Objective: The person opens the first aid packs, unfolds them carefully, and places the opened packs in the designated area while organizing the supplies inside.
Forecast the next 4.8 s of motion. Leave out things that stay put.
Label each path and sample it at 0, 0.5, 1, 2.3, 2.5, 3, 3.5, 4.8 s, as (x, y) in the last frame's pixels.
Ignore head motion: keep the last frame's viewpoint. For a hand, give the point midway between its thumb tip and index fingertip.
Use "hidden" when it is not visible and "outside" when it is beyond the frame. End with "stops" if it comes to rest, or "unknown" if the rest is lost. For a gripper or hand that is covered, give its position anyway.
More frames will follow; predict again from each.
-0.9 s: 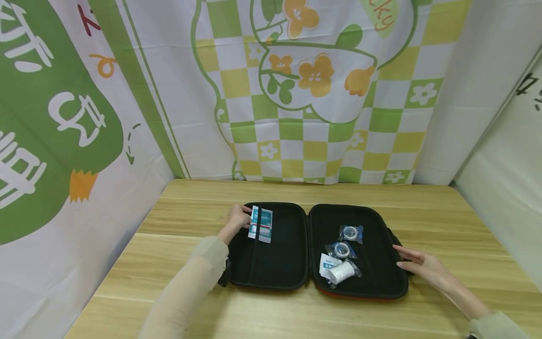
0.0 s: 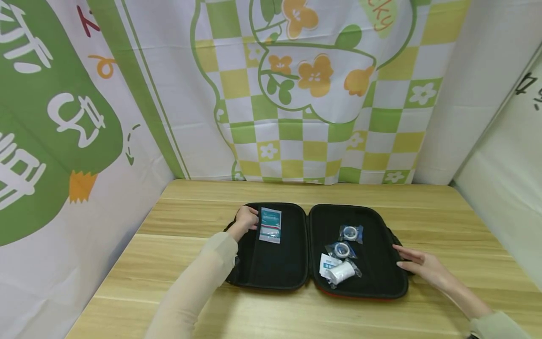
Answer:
left hand: (263, 216) (264, 219) (263, 216) (329, 246) (336, 253) (348, 267) (350, 274) (342, 259)

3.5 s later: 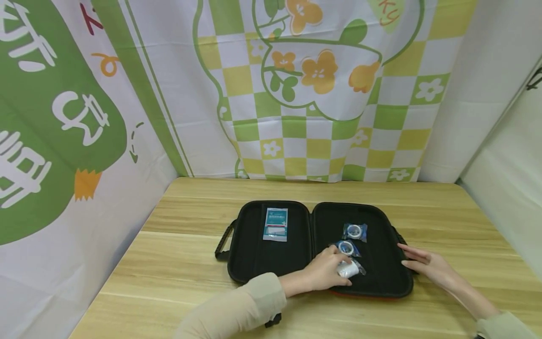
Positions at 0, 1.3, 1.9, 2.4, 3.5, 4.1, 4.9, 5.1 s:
wrapped white bandage roll: (348, 269) (342, 261) (323, 247) (303, 240) (251, 238) (249, 247) (253, 252) (255, 252)
left hand: (354, 273) (346, 258) (327, 243) (305, 235) (254, 232) (253, 237) (255, 245) (258, 245)

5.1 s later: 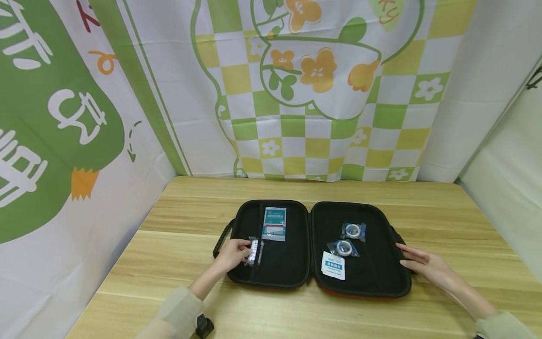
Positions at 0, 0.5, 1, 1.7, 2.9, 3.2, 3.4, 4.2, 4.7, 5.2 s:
wrapped white bandage roll: (253, 251) (266, 255) (271, 256) stops
tape roll in blue wrapper: (352, 231) (352, 231) (352, 231) (352, 231) (352, 231) (352, 230) (352, 230) (354, 231) (363, 224) (369, 218)
left hand: (256, 245) (261, 249) (265, 253) (254, 244) (236, 234) stops
right hand: (400, 250) (401, 249) (400, 249) (399, 247) (358, 227) (355, 228) (355, 230) (359, 230) (366, 223) (374, 217)

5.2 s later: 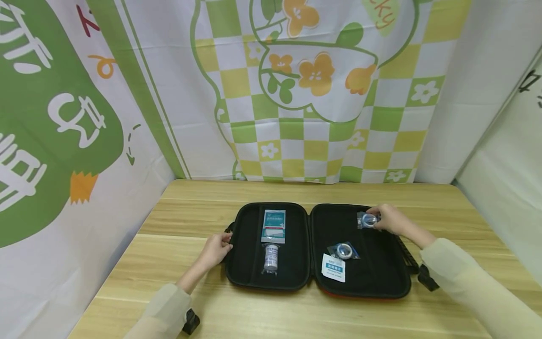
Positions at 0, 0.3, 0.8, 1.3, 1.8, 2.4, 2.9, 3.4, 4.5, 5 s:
tape roll in blue wrapper: (368, 219) (372, 218) (371, 219) (369, 221) (364, 221) (358, 221) (357, 221) hidden (346, 220) (346, 220)

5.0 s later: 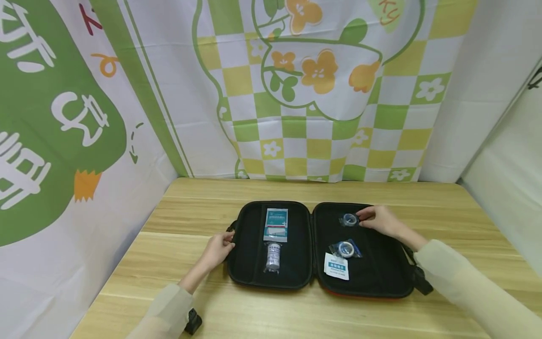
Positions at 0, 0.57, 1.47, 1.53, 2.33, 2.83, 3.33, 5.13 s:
tape roll in blue wrapper: (346, 249) (346, 249) (346, 249) (346, 249) (347, 245) (352, 240) (368, 234) (372, 236)
right hand: (361, 218) (353, 236) (349, 249) (349, 249) (349, 244) (354, 240) (369, 233) (373, 235)

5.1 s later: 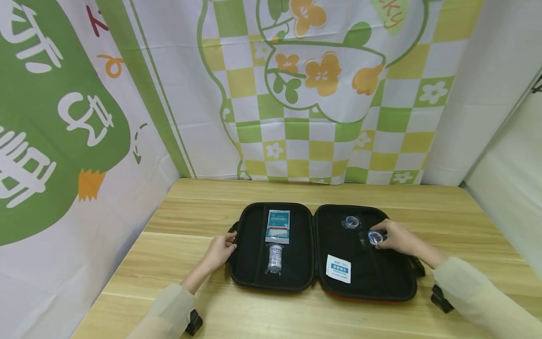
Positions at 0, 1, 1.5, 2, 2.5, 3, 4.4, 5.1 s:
tape roll in blue wrapper: (374, 238) (367, 239) (359, 239) (354, 238) stops
right hand: (375, 238) (372, 237) (370, 237) (367, 237) (369, 236) (370, 232) (340, 261) (337, 266)

